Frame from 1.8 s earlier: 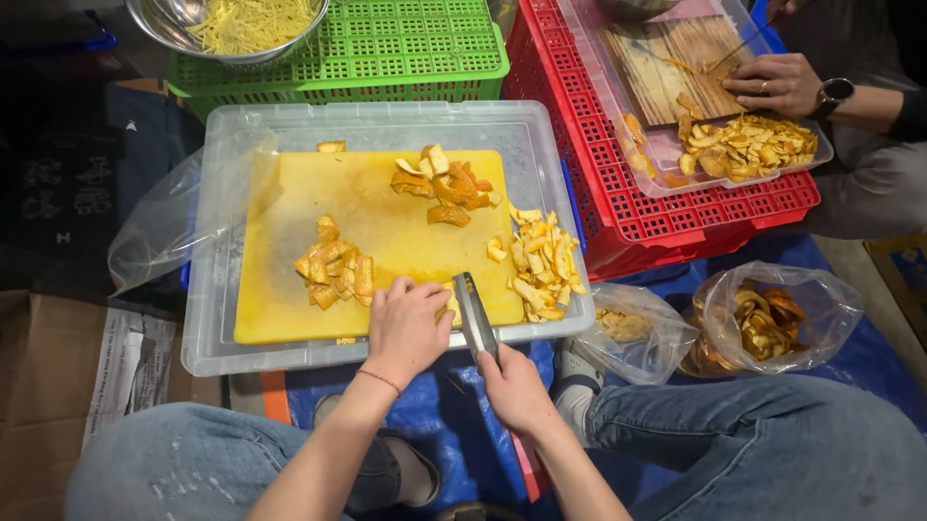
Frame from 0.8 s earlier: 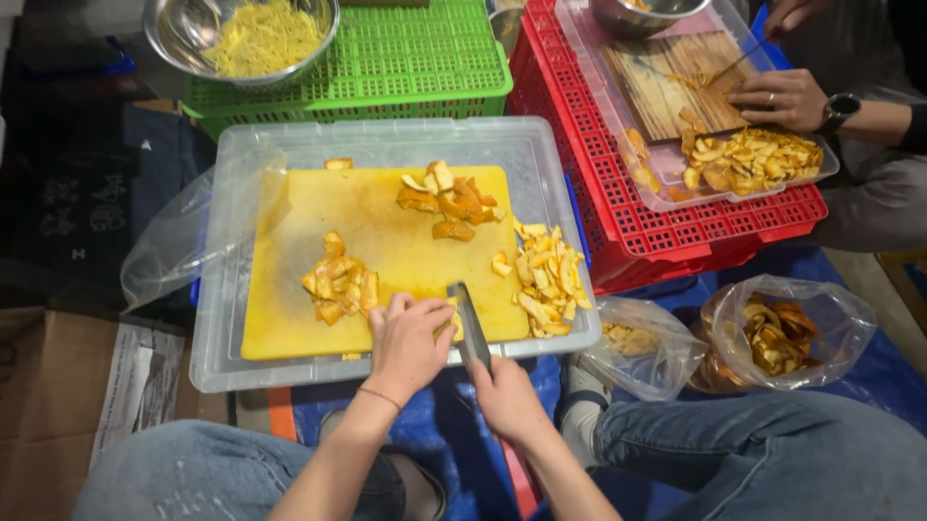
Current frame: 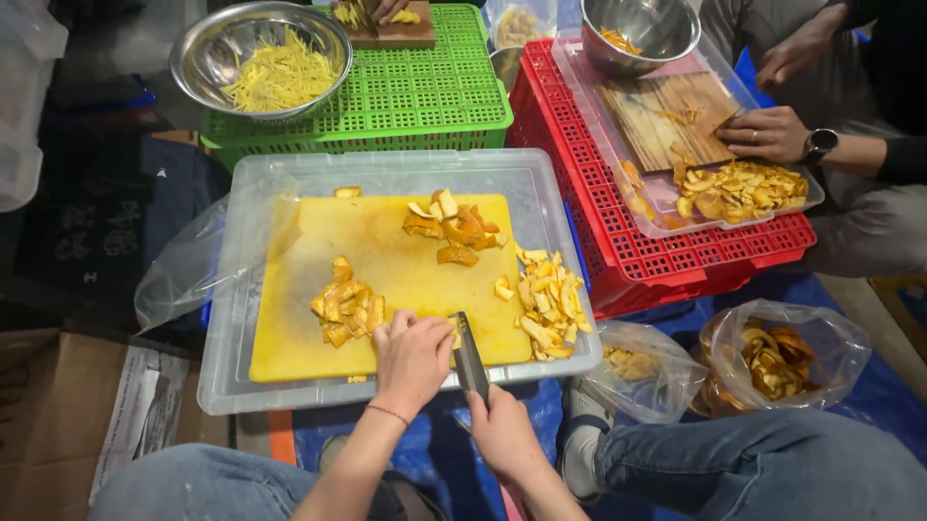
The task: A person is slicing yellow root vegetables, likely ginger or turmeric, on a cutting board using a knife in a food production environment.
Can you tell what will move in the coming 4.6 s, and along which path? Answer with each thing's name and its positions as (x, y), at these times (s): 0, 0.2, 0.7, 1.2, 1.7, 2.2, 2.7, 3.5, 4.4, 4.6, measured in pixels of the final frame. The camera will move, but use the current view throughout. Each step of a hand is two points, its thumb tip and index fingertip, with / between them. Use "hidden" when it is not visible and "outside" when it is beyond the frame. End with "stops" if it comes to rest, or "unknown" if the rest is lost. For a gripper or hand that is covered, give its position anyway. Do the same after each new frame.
red-handled cleaver knife: (474, 376) (474, 375) (536, 372) (507, 328) (532, 353) (520, 377) (498, 380) (495, 371) (489, 362) (483, 367)
orange-yellow peel piece: (455, 334) (463, 332) (484, 326) hidden hidden hidden hidden hidden hidden hidden
orange-yellow peel piece: (458, 256) (458, 256) (458, 256) (458, 256) (466, 254) (470, 330) (471, 334) stops
left hand: (451, 334)/(455, 339) (413, 308)/(416, 306) (484, 308)/(488, 295) (436, 331)/(432, 321) (457, 263)/(463, 246) (447, 323)/(446, 307) (466, 344)/(473, 331) stops
right hand: (472, 393)/(481, 414) (473, 387)/(482, 418) (529, 377)/(519, 399) (506, 338)/(509, 349) (535, 365)/(532, 384) (519, 394)/(521, 419) (498, 397)/(495, 419) (492, 387)/(496, 411) (485, 378)/(491, 403) (482, 380)/(489, 409)

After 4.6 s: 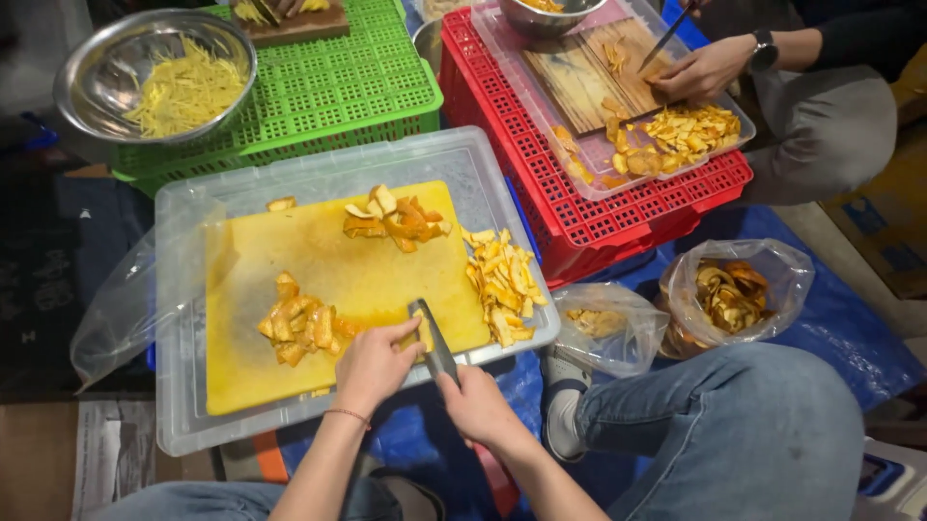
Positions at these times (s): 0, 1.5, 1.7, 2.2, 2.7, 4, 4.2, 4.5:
red-handled cleaver knife: (440, 360) (472, 354) (470, 351) (482, 354) (472, 370) (464, 353) (460, 352) (456, 347)
left hand: (420, 344)/(423, 322) (400, 263)/(403, 240) (411, 236)/(411, 228) (408, 334)/(429, 325) (434, 325)/(429, 318) (436, 334)/(436, 319) stops
right hand: (441, 374)/(451, 400) (475, 373)/(477, 396) (471, 371)/(473, 383) (482, 371)/(486, 395) (478, 390)/(492, 412) (466, 367)/(474, 392) (462, 364)/(470, 389) (456, 363)/(466, 384)

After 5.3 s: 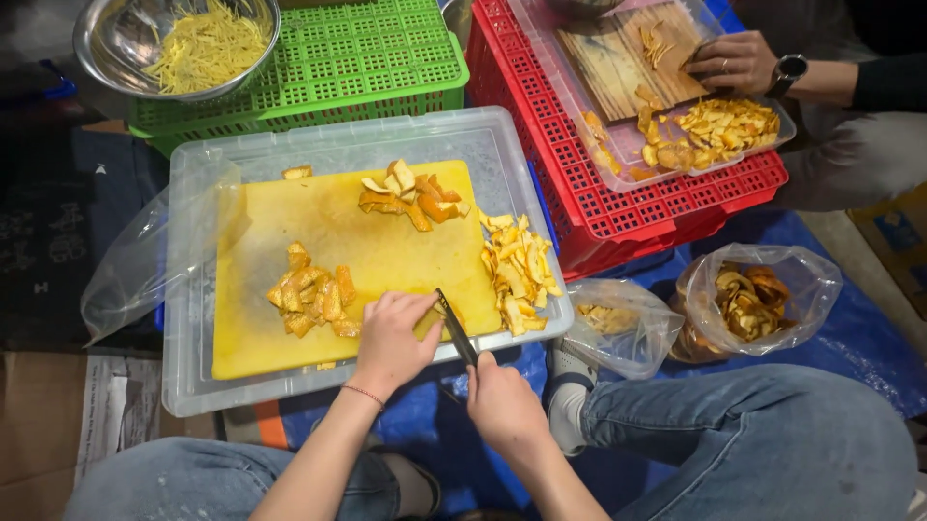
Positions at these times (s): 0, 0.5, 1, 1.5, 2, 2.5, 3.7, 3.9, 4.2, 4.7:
red-handled cleaver knife: (463, 346) (461, 358) (514, 315) (539, 328) (479, 352) (375, 381) (462, 350) (461, 348) (460, 346) (455, 341)
orange-yellow peel piece: hidden hidden hidden hidden hidden (381, 205) (427, 310) stops
left hand: (441, 322)/(439, 297) (432, 320)/(431, 324) (475, 262)/(483, 255) (382, 314)/(375, 318) (369, 220)/(372, 196) (370, 211)/(376, 221) (427, 316)/(423, 297) (428, 318)/(424, 297) (419, 315)/(423, 299) (419, 317)/(423, 300)
right hand: (471, 370)/(483, 383) (471, 386)/(485, 400) (517, 346)/(523, 365) (541, 356)/(550, 377) (487, 385)/(497, 390) (381, 413)/(390, 404) (466, 363)/(477, 386) (466, 365)/(475, 381) (463, 360)/(474, 377) (457, 359)/(466, 376)

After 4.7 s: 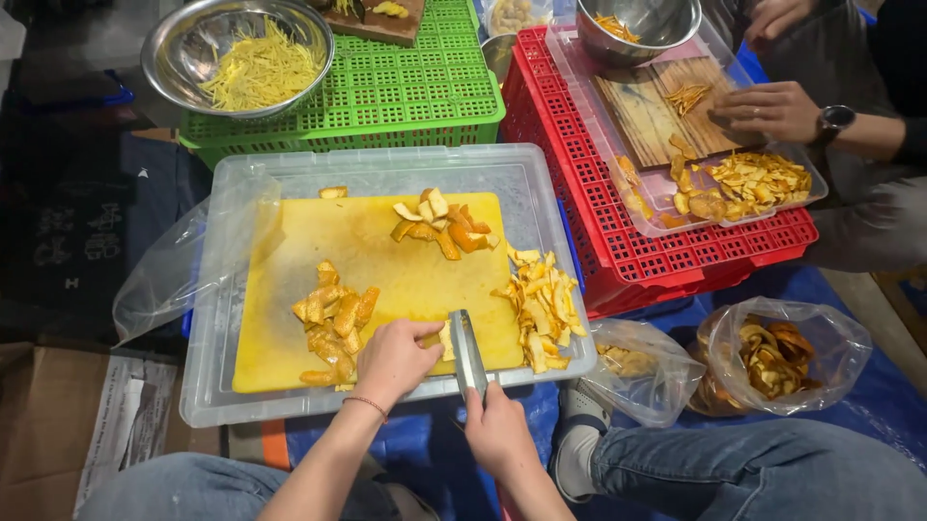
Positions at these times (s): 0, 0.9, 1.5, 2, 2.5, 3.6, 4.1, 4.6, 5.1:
red-handled cleaver knife: (471, 372) (466, 377) (456, 368) (458, 381) (541, 387) (517, 352) (504, 351) (486, 367) (480, 385)
orange-yellow peel piece: (445, 342) (443, 347) (434, 335) (434, 339) (451, 364) hidden hidden hidden hidden
left hand: (440, 346)/(444, 328) (438, 347)/(443, 331) (436, 346)/(437, 322) (431, 338)/(440, 338) (467, 309)/(469, 300) (427, 349)/(436, 345) (455, 245)/(451, 253) (440, 343)/(438, 336) (441, 349)/(438, 358)
right hand: (472, 390)/(480, 409) (467, 393)/(477, 411) (461, 385)/(469, 403) (460, 400)/(476, 415) (535, 405)/(539, 442) (524, 376)/(527, 396) (510, 378)/(519, 400) (496, 382)/(501, 413) (494, 405)/(497, 433)

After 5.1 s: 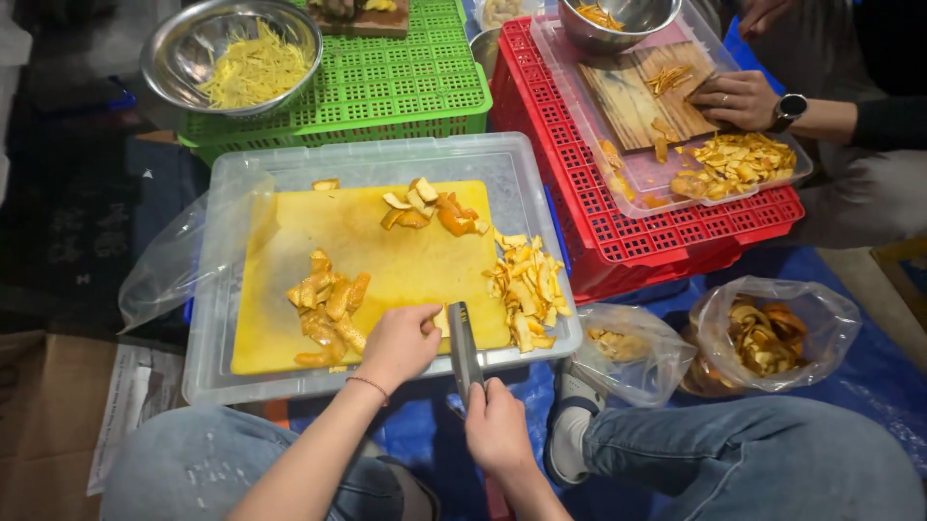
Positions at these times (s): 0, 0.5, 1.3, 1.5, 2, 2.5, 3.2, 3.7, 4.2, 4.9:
red-handled cleaver knife: (466, 366) (469, 361) (462, 356) (461, 360) (455, 365) (498, 355) (475, 374) (473, 374) (465, 370) (459, 377)
orange-yellow peel piece: (440, 321) (441, 324) (438, 324) (438, 326) (435, 327) (445, 332) (445, 336) (443, 336) (439, 337) (432, 341)
left hand: (426, 332)/(423, 340) (436, 330)/(441, 315) (436, 328)/(438, 315) (435, 329)/(438, 317) (438, 329)/(436, 320) (431, 303)/(431, 302) (440, 336)/(441, 328) (441, 336)/(440, 328) (439, 335)/(440, 329) (435, 338)/(437, 337)
right hand: (480, 386)/(483, 412) (478, 378)/(480, 397) (471, 371)/(473, 392) (469, 377)/(472, 398) (464, 383)/(467, 401) (506, 376)/(506, 401) (488, 394)/(492, 414) (484, 393)/(491, 414) (476, 387)/(484, 409) (471, 398)/(475, 414)

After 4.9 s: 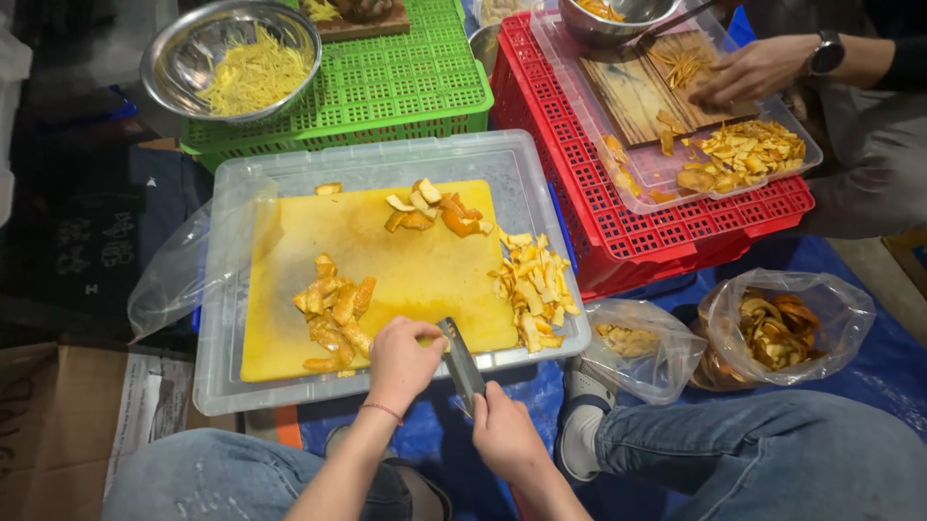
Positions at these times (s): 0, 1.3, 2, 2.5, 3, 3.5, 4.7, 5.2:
red-handled cleaver knife: (466, 376) (581, 331) (563, 338) (559, 336) (539, 338) (522, 339) (482, 371) (494, 365)
left hand: (442, 338)/(443, 337) (548, 260)/(555, 261) (370, 320)/(379, 305) (387, 315)/(389, 313) (387, 322)/(372, 322) (414, 222)/(415, 231) (450, 331)/(447, 325) (451, 329)/(448, 315)
right hand: (478, 397)/(484, 413) (589, 357)/(579, 376) (572, 366)/(576, 380) (570, 363)/(568, 382) (551, 366)/(551, 382) (534, 369)/(538, 384) (491, 403)/(498, 417) (502, 384)/(513, 412)

